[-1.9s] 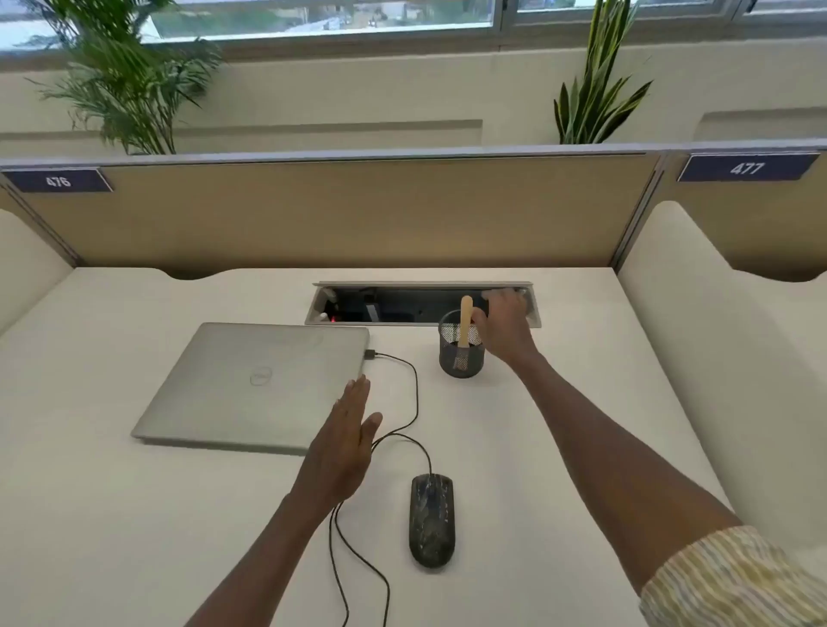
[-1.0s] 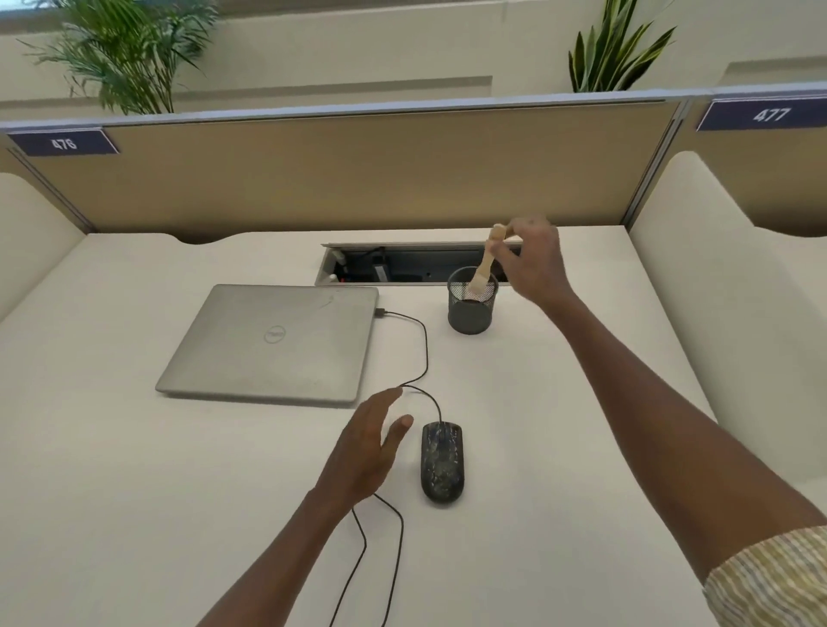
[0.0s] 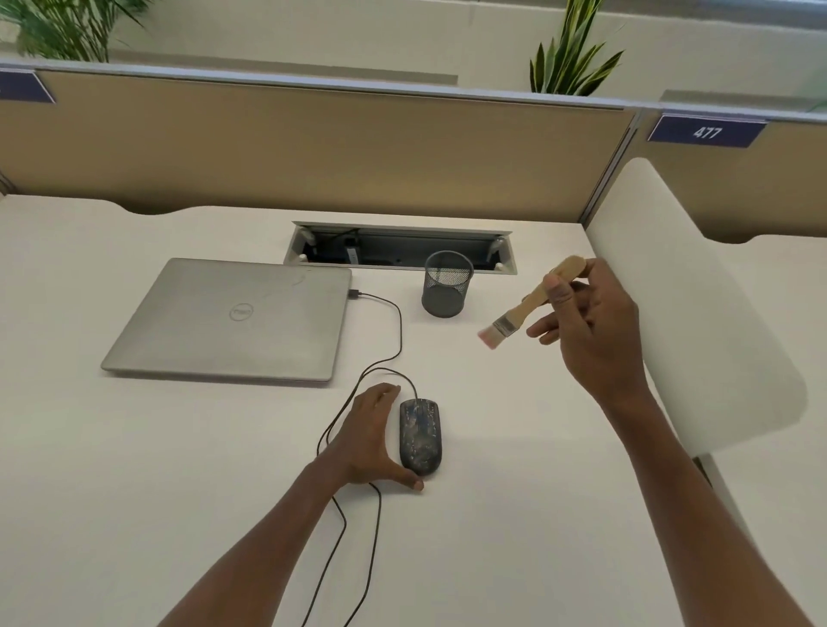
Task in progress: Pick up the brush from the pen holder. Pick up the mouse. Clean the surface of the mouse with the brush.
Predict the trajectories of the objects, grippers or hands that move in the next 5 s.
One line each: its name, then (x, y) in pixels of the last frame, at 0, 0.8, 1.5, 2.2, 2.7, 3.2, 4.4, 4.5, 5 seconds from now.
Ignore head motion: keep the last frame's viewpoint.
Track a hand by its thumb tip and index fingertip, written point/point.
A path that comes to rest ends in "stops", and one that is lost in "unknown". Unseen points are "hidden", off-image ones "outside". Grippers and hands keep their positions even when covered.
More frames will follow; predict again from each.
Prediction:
wooden-handled brush: (530, 304) (536, 341) (482, 443) outside outside outside outside outside outside
black wired mouse: (420, 436) (418, 433) (334, 519) outside outside outside outside outside outside
left hand: (426, 484)/(395, 385) (424, 481)/(409, 395) (339, 601)/(332, 460) outside outside outside outside outside outside
right hand: (556, 274)/(556, 282) (554, 316)/(558, 324) (508, 430)/(521, 426) outside outside outside outside outside outside

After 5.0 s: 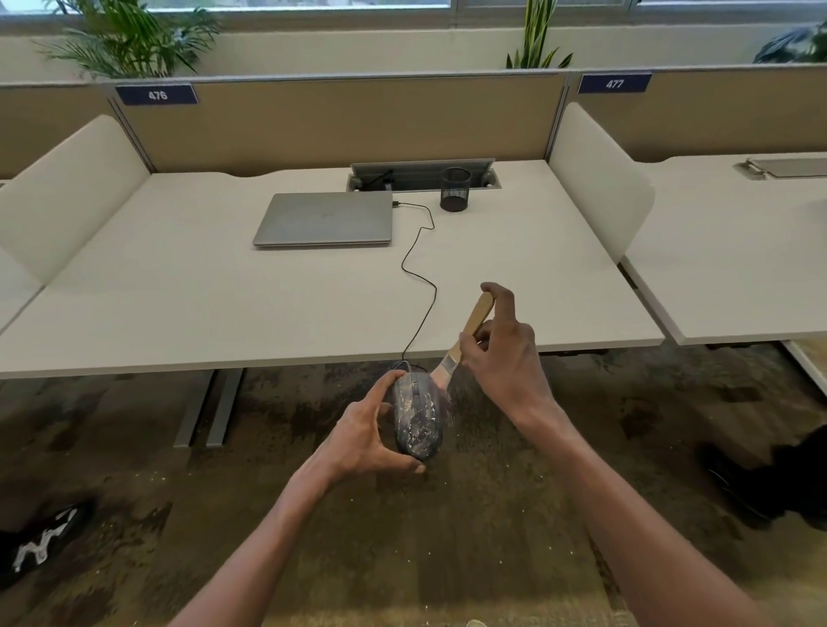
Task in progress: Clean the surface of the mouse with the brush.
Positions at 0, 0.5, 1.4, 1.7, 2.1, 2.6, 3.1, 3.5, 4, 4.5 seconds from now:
wooden-handled brush: (464, 341) (474, 343) (451, 349) (470, 356) (455, 363) (460, 369) (463, 367) (478, 376) (476, 383) (484, 390)
black wired mouse: (417, 415) (420, 416) (419, 410) (420, 416) (423, 429) (423, 442) (426, 450) (425, 452) (422, 446) (421, 434)
left hand: (427, 467)/(406, 370) (428, 469)/(410, 369) (430, 461)/(408, 364) (429, 468)/(408, 370) (432, 480)/(412, 382) (430, 493)/(414, 395) (429, 504)/(416, 402) (433, 509)/(415, 404) (435, 501)/(405, 399) (436, 488)/(403, 389)
right hand: (461, 335)/(485, 284) (471, 337)/(495, 290) (451, 345)/(469, 296) (469, 352)/(486, 306) (456, 357)/(474, 312) (460, 364)/(476, 324) (464, 360)/(480, 323) (482, 367)/(501, 328) (477, 378)/(505, 335) (486, 383)/(515, 345)

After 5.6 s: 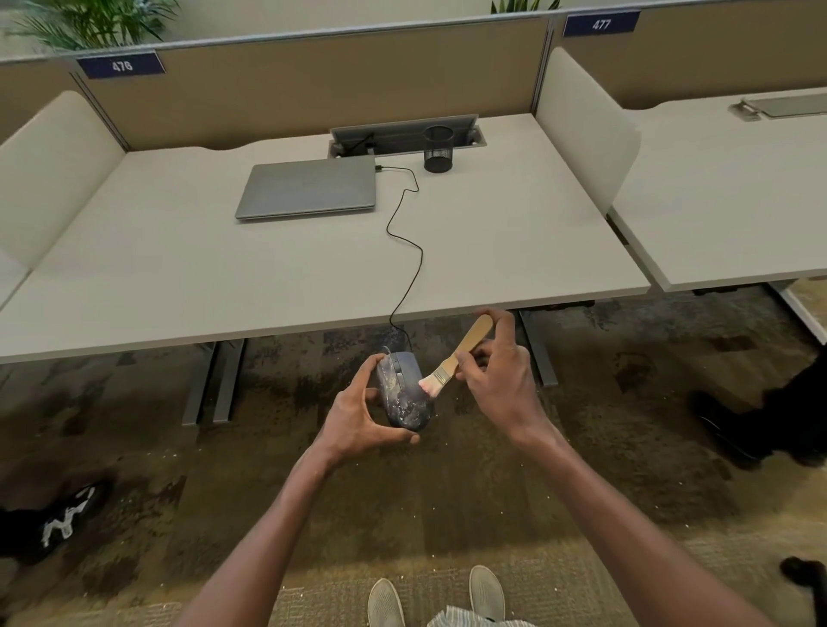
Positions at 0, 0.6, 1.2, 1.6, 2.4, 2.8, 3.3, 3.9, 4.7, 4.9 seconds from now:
wooden-handled brush: (456, 356) (452, 368) (439, 365) (458, 339) (448, 344) (457, 330) (458, 321) (436, 328) (422, 302) (425, 309)
black wired mouse: (403, 390) (401, 376) (397, 368) (397, 368) (390, 356) (392, 357) (397, 359) stops
left hand: (420, 438)/(384, 353) (423, 420)/(379, 343) (417, 414)/(378, 335) (419, 411)/(378, 334) (414, 396)/(370, 325) (413, 401)/(371, 325) (415, 403)/(376, 326) (417, 402)/(375, 324) (419, 407)/(384, 323) (419, 401)/(381, 321)
right hand: (458, 351)/(479, 318) (454, 367)/(468, 325) (440, 364)/(448, 327) (457, 341)/(478, 312) (456, 343)/(468, 316) (468, 330)/(480, 308) (463, 318)/(481, 292) (438, 323)/(462, 294) (438, 302)/(433, 287) (440, 305)/(433, 295)

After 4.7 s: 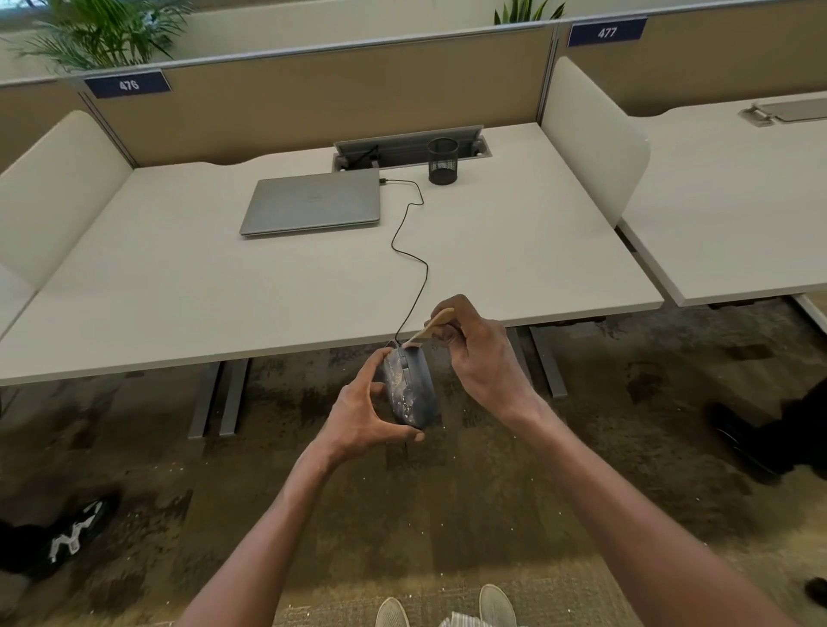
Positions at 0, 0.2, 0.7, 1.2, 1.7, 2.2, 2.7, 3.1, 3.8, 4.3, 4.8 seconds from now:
wooden-handled brush: (428, 328) (431, 335) (435, 368) (451, 351) (451, 380) (466, 356) (463, 344) (447, 328) (446, 319) (439, 338) (439, 344)
black wired mouse: (408, 387) (407, 383) (399, 373) (395, 367) (392, 361) (389, 364) (399, 379) (407, 394) (413, 396) (425, 399) (418, 387)
left hand: (425, 436)/(389, 347) (425, 430)/(386, 345) (421, 415)/(376, 341) (415, 409)/(369, 337) (413, 403)/(362, 329) (412, 409)/(362, 331) (417, 429)/(377, 340) (419, 448)/(395, 353) (422, 450)/(401, 352) (426, 453)/(414, 347) (424, 444)/(393, 353)
right hand: (444, 328)/(439, 312) (446, 331)/(439, 321) (454, 365)/(441, 355) (471, 349)/(457, 341) (471, 375)/(458, 364) (475, 355)/(480, 344) (474, 342)/(482, 332) (457, 324)/(461, 313) (454, 309)/(460, 305) (443, 332)/(449, 329) (438, 342)/(444, 338)

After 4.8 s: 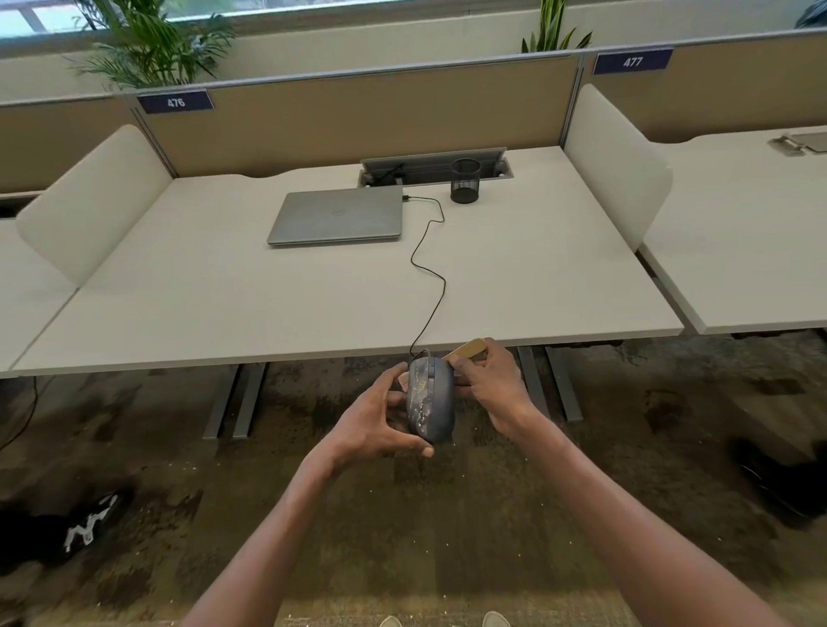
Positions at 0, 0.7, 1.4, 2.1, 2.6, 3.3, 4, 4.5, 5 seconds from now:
wooden-handled brush: (452, 358) (461, 358) (472, 363) (437, 363) (378, 377) (359, 349) (357, 365) (370, 345) (376, 351)
black wired mouse: (430, 399) (425, 387) (421, 385) (415, 398) (411, 408) (405, 392) (397, 393) (402, 387) (394, 393)
left hand: (433, 456)/(408, 364) (448, 429)/(405, 371) (429, 425)/(390, 378) (425, 429)/(390, 382) (425, 426)/(400, 396) (414, 421)/(388, 393) (406, 414)/(380, 390) (407, 414)/(379, 372) (397, 420)/(369, 375)
right hand: (452, 356)/(458, 353) (460, 357)/(465, 354) (481, 359)/(489, 355) (442, 353)/(447, 336) (375, 362)/(374, 344) (356, 332)/(362, 326) (351, 351)/(351, 336) (369, 333)/(367, 319) (378, 336)/(378, 325)

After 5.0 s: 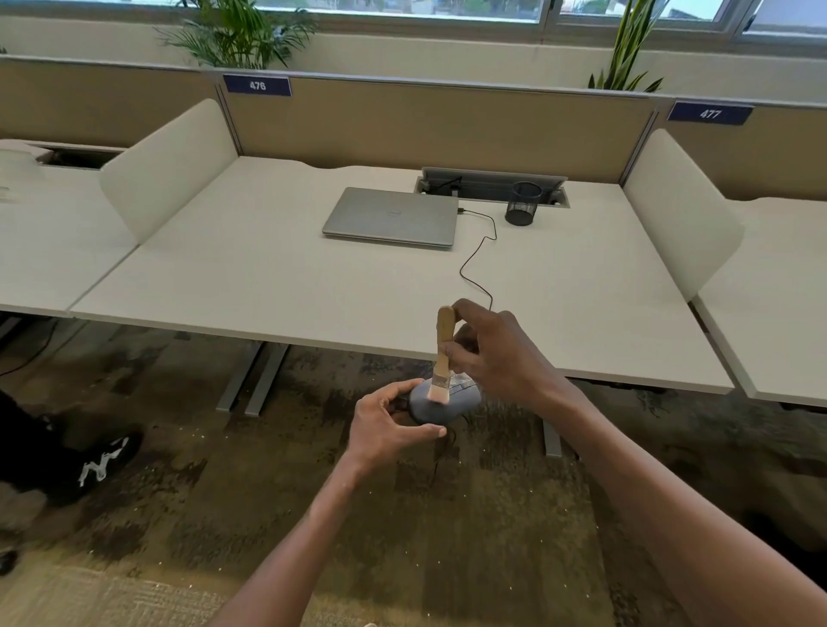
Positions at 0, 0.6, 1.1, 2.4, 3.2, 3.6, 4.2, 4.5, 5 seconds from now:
wooden-handled brush: (442, 356) (434, 343) (436, 341) (455, 388) (468, 369) (463, 371) (471, 366) (469, 363) (472, 357)
black wired mouse: (445, 399) (451, 403) (447, 406) (441, 442) (442, 425) (440, 422) (442, 422) (442, 427) (438, 432)
left hand: (445, 427)/(420, 377) (450, 434)/(432, 385) (443, 439)/(423, 385) (431, 478)/(417, 419) (431, 460)/(419, 405) (431, 455)/(419, 400) (432, 458)/(422, 402) (431, 464)/(419, 407) (425, 470)/(412, 412)
right hand: (446, 342)/(449, 331) (435, 328)/(438, 315) (439, 327)/(440, 311) (458, 375)/(461, 362) (471, 359)/(478, 351) (466, 363)/(473, 354) (476, 356)/(485, 345) (475, 353)/(481, 344) (477, 345)/(482, 332)

